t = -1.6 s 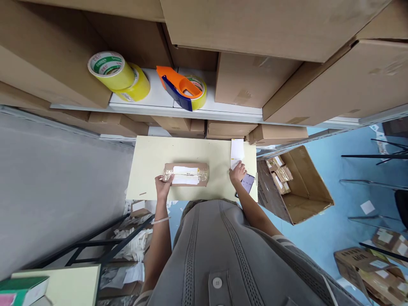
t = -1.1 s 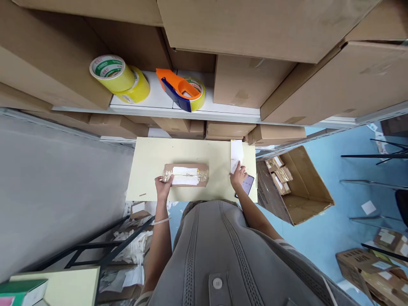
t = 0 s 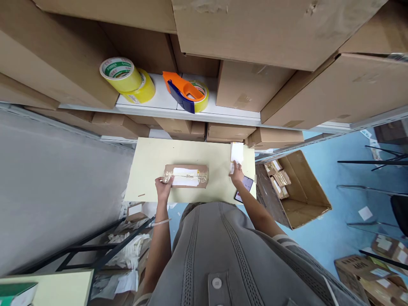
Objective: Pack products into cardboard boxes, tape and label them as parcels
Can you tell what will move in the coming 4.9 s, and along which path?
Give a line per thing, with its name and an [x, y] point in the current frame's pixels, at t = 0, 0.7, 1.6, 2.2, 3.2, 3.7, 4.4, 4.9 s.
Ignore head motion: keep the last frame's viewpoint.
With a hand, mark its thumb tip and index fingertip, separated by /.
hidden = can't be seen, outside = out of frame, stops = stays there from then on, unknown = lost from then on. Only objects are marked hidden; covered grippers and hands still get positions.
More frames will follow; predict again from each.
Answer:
white adhesive shipping label: [235, 166] [234, 168] [235, 165] [235, 166] [225, 185] [224, 187] [206, 184] [164, 219]
left hand: [173, 178]/[163, 179] [173, 177]/[163, 179] [217, 179]/[220, 174] [219, 183]/[221, 180] [223, 179]/[222, 182] [222, 177]/[220, 181] [200, 172]/[199, 179] [172, 234]/[170, 219]
right hand: [231, 175]/[234, 162] [233, 174]/[238, 171] [232, 174]/[241, 169] [232, 173]/[240, 167] [225, 167]/[225, 166] [231, 164]/[229, 165] [224, 176]/[220, 176] [179, 225]/[182, 217]

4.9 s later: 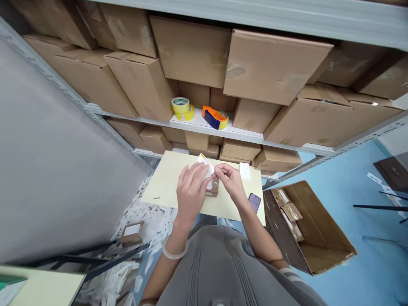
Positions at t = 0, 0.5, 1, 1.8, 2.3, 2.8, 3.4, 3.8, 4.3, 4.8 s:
white adhesive shipping label: [205, 167] [204, 184] [182, 176] [76, 170] outside outside outside [67, 173] [149, 159] [200, 174]
left hand: [208, 178]/[209, 167] [200, 189]/[207, 180] [178, 181]/[183, 172] [75, 175]/[77, 167] outside outside outside [28, 169]/[51, 171] [132, 152]/[134, 152] [190, 173]/[188, 175]
right hand: [215, 168]/[213, 173] [205, 183]/[202, 183] [183, 175]/[181, 176] [70, 170]/[78, 173] [10, 200]/[9, 206] outside/[5, 194] [35, 202]/[14, 187] [87, 171]/[71, 168] [149, 161]/[155, 160] [206, 175]/[209, 177]

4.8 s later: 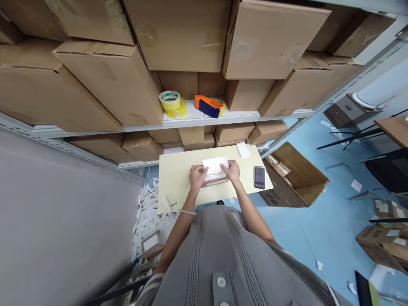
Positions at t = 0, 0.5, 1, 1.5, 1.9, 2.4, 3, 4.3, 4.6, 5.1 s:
taped brown cardboard parcel: [213, 176] [213, 176] [213, 176] [213, 176] [213, 176] [213, 176] [213, 176] [214, 172] [233, 167] [315, 161]
white adhesive shipping label: [215, 166] [214, 171] [215, 171] [214, 171] [214, 172] [213, 172] [215, 172] [215, 172] [236, 167] [321, 161]
left hand: [207, 168]/[205, 171] [206, 172]/[205, 175] [206, 173]/[206, 175] [205, 173]/[205, 172] [205, 177]/[206, 170] [205, 177]/[206, 170] [207, 177]/[205, 170] [208, 176]/[204, 168] [228, 170]/[225, 161] [308, 159]/[310, 149]
right hand: [222, 165]/[224, 166] [222, 169]/[224, 171] [222, 170]/[224, 170] [223, 170]/[220, 166] [225, 173]/[221, 165] [224, 172]/[221, 164] [226, 173]/[223, 165] [228, 176]/[226, 166] [248, 175]/[248, 163] [329, 171]/[335, 162]

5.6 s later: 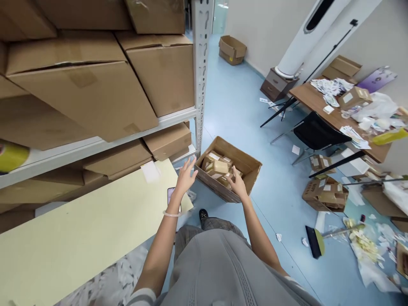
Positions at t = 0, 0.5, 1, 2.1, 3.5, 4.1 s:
left hand: [197, 172]/[196, 159] [35, 288]/outside unknown
right hand: [230, 180]/[234, 166] [182, 166]/[184, 151] outside unknown

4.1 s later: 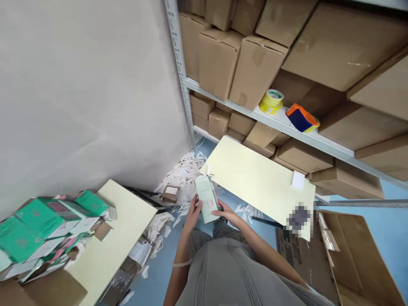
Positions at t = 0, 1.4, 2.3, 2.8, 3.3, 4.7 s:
green and white product box: [207, 198] [251, 166] [254, 169] [252, 171] [256, 174] [256, 169]
left hand: [200, 201]/[199, 194] [255, 163]/[249, 151] [255, 170]/[252, 161] [251, 161]/[250, 167] [255, 162]/[251, 164] [259, 177]/[257, 159]
right hand: [213, 213]/[210, 200] [247, 181]/[253, 173] [252, 175]/[259, 166] [260, 170]/[253, 170] [262, 167]/[258, 166] [252, 177]/[263, 165]

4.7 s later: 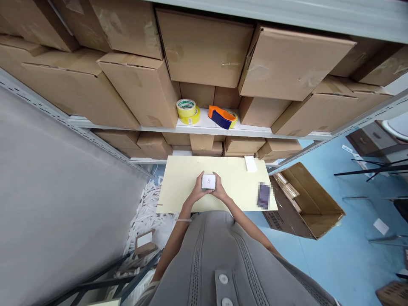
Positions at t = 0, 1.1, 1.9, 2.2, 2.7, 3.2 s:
green and white product box: [208, 182] [208, 184] [205, 183] [202, 184] [201, 183] [196, 182]
left hand: [212, 191]/[204, 172] [202, 178]/[204, 176] [205, 182]/[202, 176] [204, 182]/[202, 176] [202, 180]/[201, 177] [195, 177]/[198, 174]
right hand: [208, 192]/[213, 174] [212, 187]/[210, 183] [209, 188]/[208, 179] [208, 188]/[207, 173] [211, 190]/[204, 179] [202, 190]/[199, 175]

